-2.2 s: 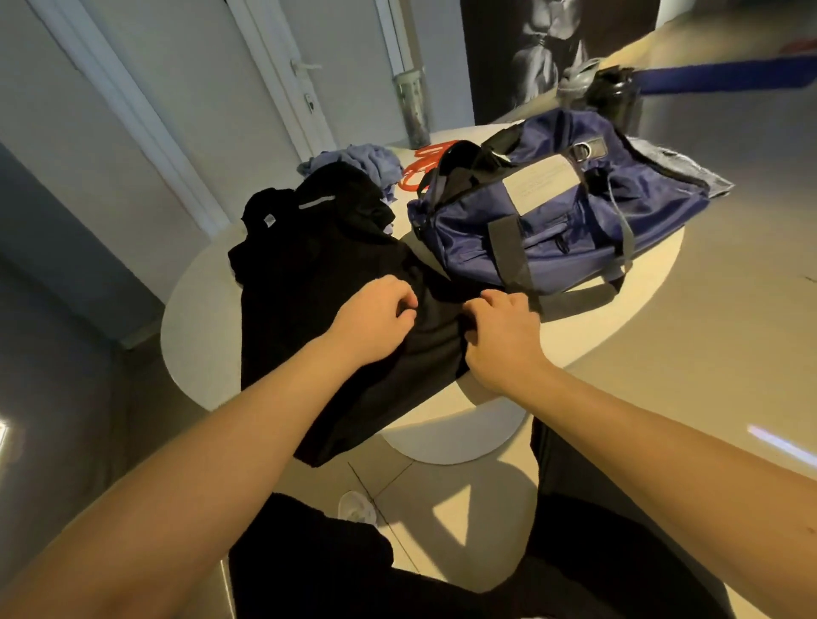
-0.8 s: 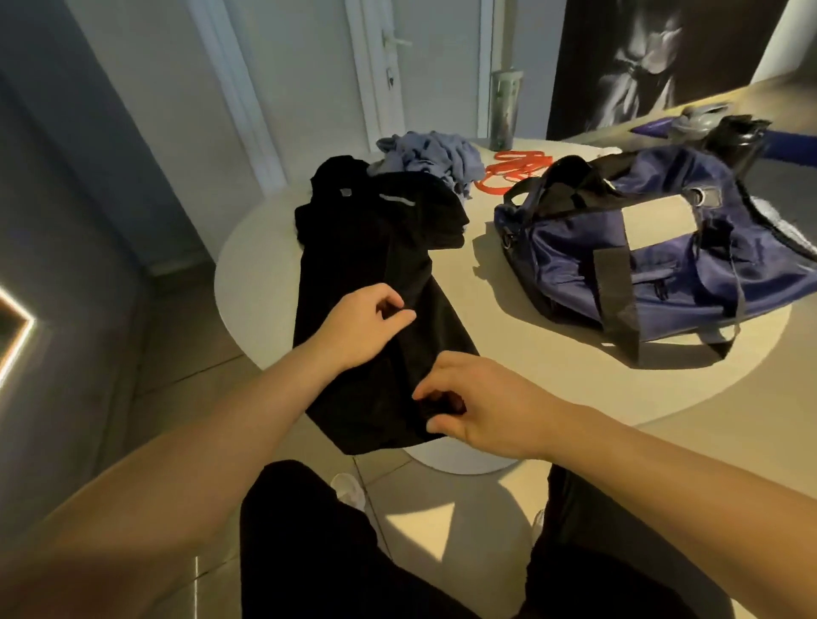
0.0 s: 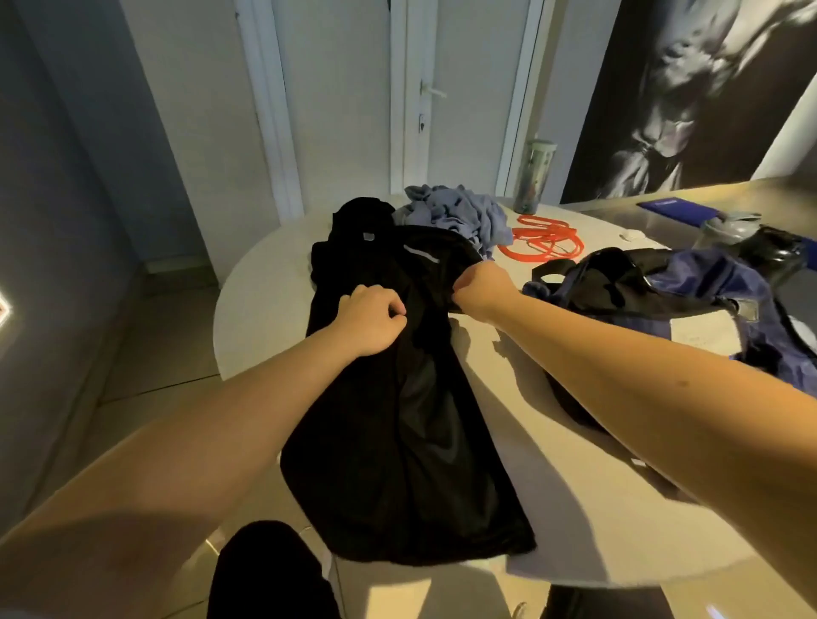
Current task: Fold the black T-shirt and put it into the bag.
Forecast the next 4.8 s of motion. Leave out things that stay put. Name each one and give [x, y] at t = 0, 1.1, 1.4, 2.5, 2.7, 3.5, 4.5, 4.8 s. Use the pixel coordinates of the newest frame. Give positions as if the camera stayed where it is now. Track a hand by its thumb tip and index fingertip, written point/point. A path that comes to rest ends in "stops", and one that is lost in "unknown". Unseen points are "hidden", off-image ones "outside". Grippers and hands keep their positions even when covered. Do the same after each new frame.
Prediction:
black T-shirt: [398, 376] [382, 331] [380, 325] [386, 361] [386, 366] [395, 423] [391, 379] [380, 345]
left hand: [404, 314]/[407, 313] [406, 216]/[405, 219] [375, 231]/[378, 223] [371, 282]/[353, 261] [366, 275]/[348, 253] [418, 598]/[371, 532] [336, 353]/[364, 332] [331, 312]/[350, 295]
right hand: [462, 299]/[460, 300] [404, 187]/[405, 199] [417, 233]/[404, 216] [380, 279]/[383, 259] [386, 273]/[387, 255] [409, 597]/[415, 523] [431, 356]/[413, 346] [401, 315]/[393, 306]

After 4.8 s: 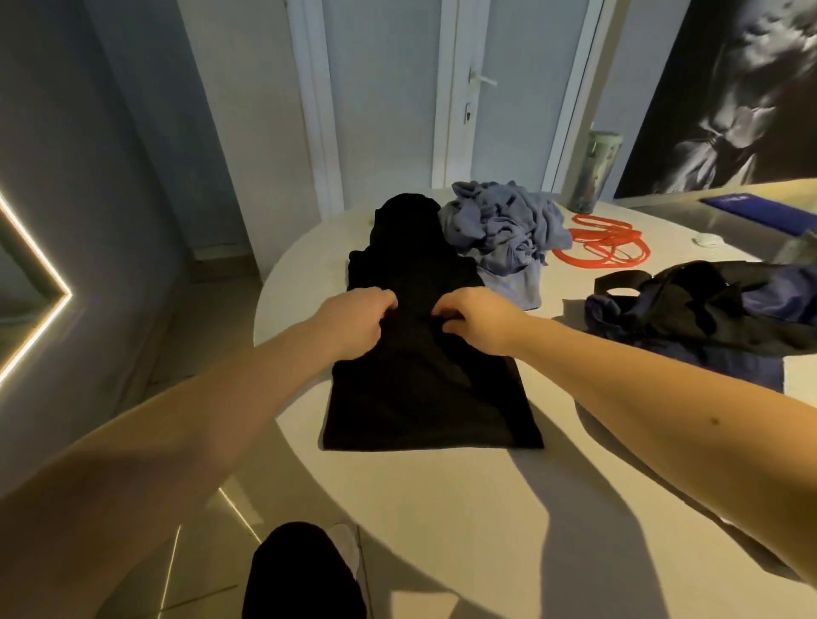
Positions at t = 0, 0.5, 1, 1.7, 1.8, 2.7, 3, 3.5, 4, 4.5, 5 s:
black T-shirt: [424, 357] [425, 379] [429, 387] [431, 389] [431, 394] [444, 442] [456, 470] [453, 444] [444, 445] [446, 419] [462, 434]
left hand: [374, 320]/[395, 301] [392, 359]/[394, 343] [347, 288]/[346, 288] [395, 275]/[375, 268] [400, 282]/[380, 275] [407, 456]/[402, 452] [411, 532]/[383, 522] [457, 480]/[444, 403] [436, 416]/[413, 364] [445, 423]/[420, 369] [423, 414]/[394, 371]
right hand: [449, 327]/[440, 315] [449, 355]/[439, 347] [451, 284]/[454, 265] [429, 294]/[448, 286] [432, 300]/[446, 290] [483, 452]/[492, 424] [504, 525]/[508, 489] [480, 502]/[470, 435] [452, 412]/[463, 369] [464, 410]/[476, 363] [535, 413]/[553, 397]

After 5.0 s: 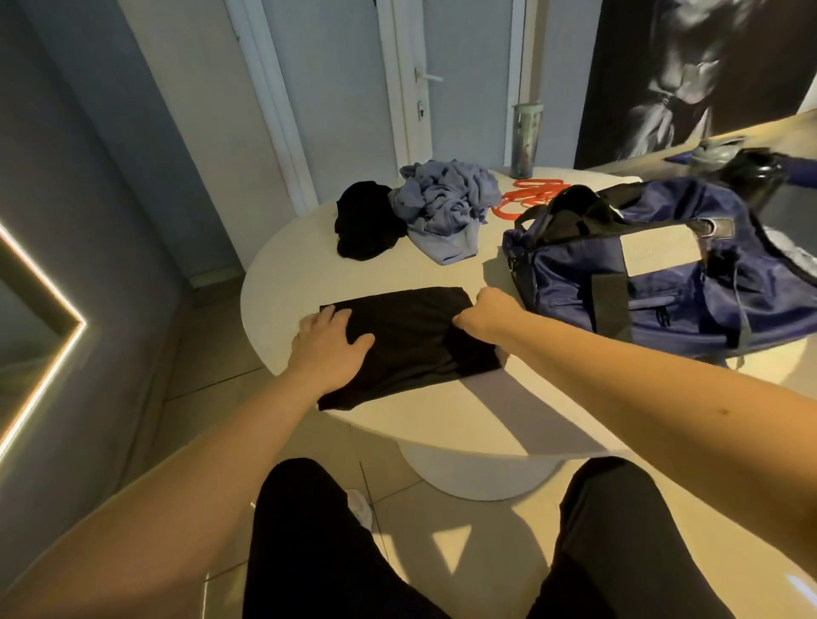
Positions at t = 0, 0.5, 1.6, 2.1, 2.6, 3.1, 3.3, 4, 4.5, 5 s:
black T-shirt: [406, 345] [401, 348] [557, 214] [683, 144] [705, 151] [636, 177] [639, 183] [679, 174] [660, 206] [660, 204]
navy duffel bag: [657, 268] [657, 268] [657, 268] [657, 268] [657, 268] [603, 327] [601, 324] [626, 319] [621, 333] [620, 336]
left hand: [370, 330]/[348, 306] [364, 343]/[332, 333] [539, 119]/[546, 174] [692, 77]/[676, 110] [745, 88]/[646, 113] [658, 134]/[606, 138] [659, 156]/[612, 167] [706, 180]/[659, 183] [699, 225]/[658, 210] [697, 226]/[658, 212]
right hand: [459, 318]/[477, 309] [442, 331]/[465, 320] [552, 179]/[561, 196] [684, 123]/[691, 133] [759, 86]/[759, 106] [741, 216]/[691, 211] [719, 253]/[671, 239] [786, 207]/[775, 197] [759, 225]/[764, 210] [736, 209]/[746, 209]

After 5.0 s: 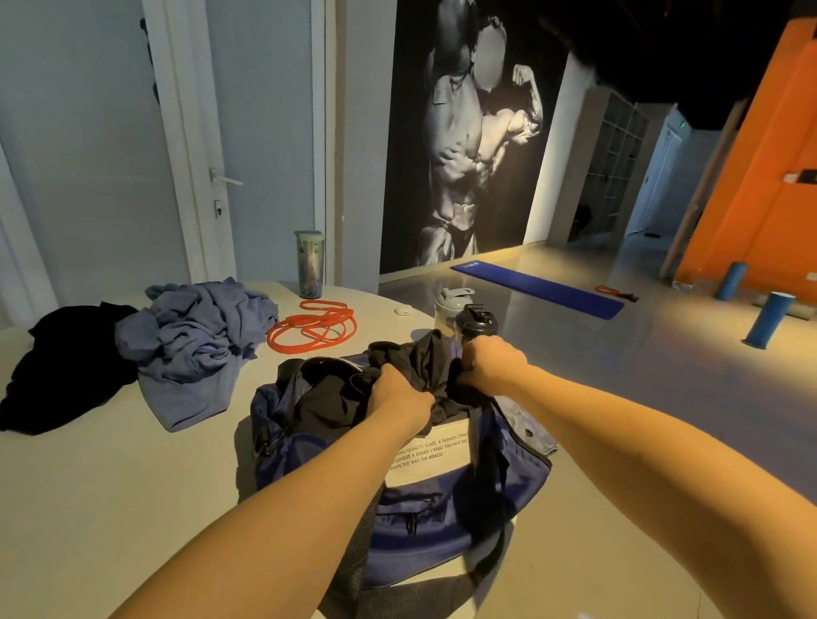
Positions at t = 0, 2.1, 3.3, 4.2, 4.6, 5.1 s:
black T-shirt: [396, 370] [393, 401] [393, 404] [373, 397] [380, 402] [397, 404]
navy duffel bag: [408, 459] [414, 451] [423, 468] [415, 462] [419, 467] [410, 455]
left hand: [425, 395]/[397, 376] [419, 406]/[410, 401] [384, 395]/[392, 364] [380, 320]/[376, 305] [382, 340]/[380, 329] [437, 429]/[409, 442]
right hand: [458, 371]/[466, 368] [459, 415]/[469, 413] [417, 424]/[407, 392] [442, 428]/[429, 413] [442, 428]/[450, 422] [473, 433]/[478, 433]

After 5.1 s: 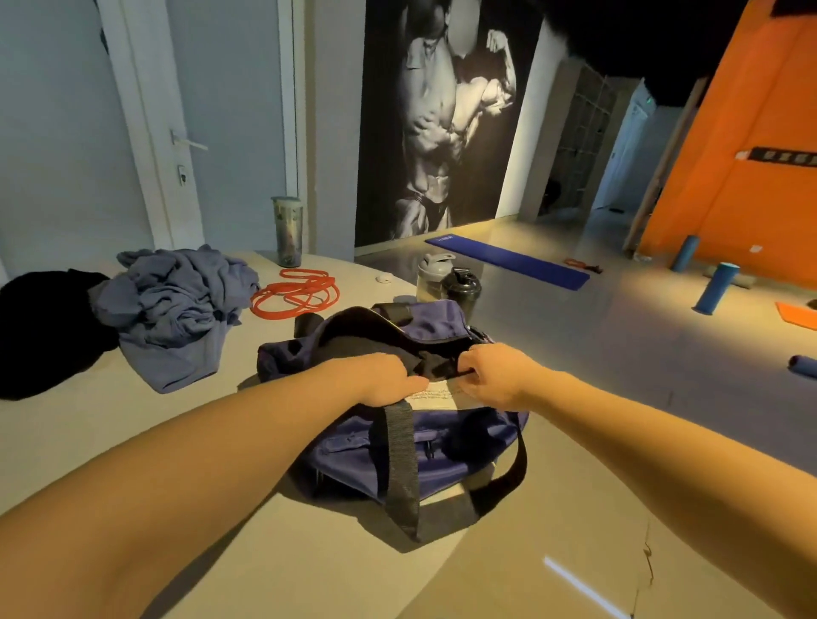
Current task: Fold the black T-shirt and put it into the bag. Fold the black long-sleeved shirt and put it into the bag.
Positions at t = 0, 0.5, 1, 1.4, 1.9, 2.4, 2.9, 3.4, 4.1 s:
navy duffel bag: [398, 411] [402, 407] [396, 412] [396, 411] [400, 375] stops
black long-sleeved shirt: [51, 329] [51, 329] [51, 329] [51, 329] [51, 329] [51, 329] [55, 326] [61, 340] [30, 474]
left hand: [428, 379]/[400, 393] [508, 379]/[470, 379] [509, 379]/[475, 365] [500, 377]/[475, 397] [366, 399]/[370, 379] [130, 426]/[134, 409] [5, 392]/outside [16, 410]/[29, 402] [15, 596]/outside
right hand: [461, 381]/[466, 382] [504, 389]/[492, 378] [511, 382]/[499, 375] [506, 382]/[498, 381] [429, 387]/[411, 365] [215, 388]/[195, 372] [51, 383]/[48, 357] [55, 401]/[49, 398] [48, 586]/[81, 581]

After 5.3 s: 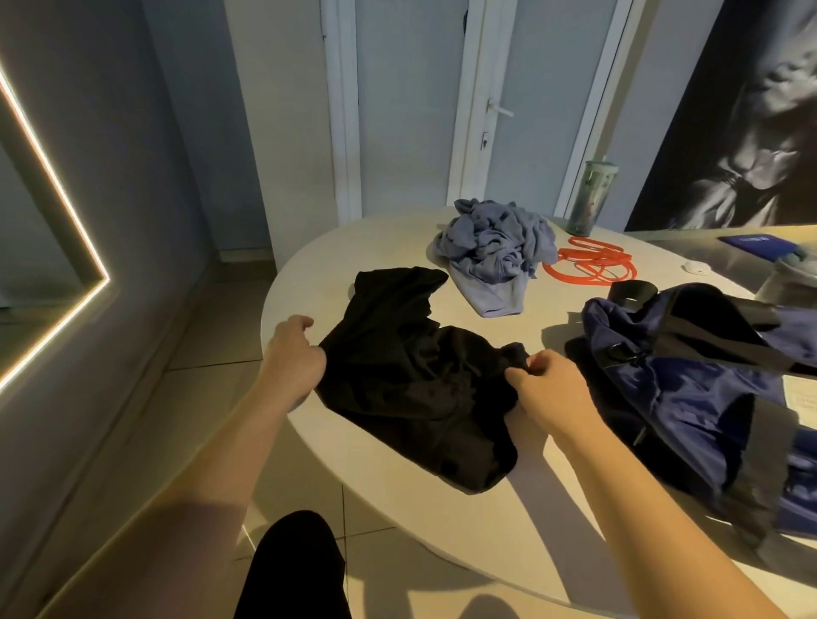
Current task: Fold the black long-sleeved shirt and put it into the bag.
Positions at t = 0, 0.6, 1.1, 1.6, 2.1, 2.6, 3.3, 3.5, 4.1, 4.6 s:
black long-sleeved shirt: [419, 376] [429, 388] [445, 409] [449, 414] [448, 365] [461, 413] [446, 381] [454, 378] [469, 239] [368, 227]
left hand: [316, 356]/[313, 323] [445, 393]/[425, 401] [328, 312]/[326, 326] [385, 300]/[379, 304] [346, 213]/[363, 212] [310, 313]/[320, 308] [385, 197]/[384, 218] [406, 173]/[424, 164] [449, 35]/[449, 71] outside
right hand: [509, 368]/[521, 374] [480, 337]/[479, 314] [476, 372]/[491, 370] [418, 343]/[431, 324] [479, 308]/[491, 297] [513, 350]/[533, 337] [430, 214]/[436, 236] [429, 174]/[431, 180] outside outside

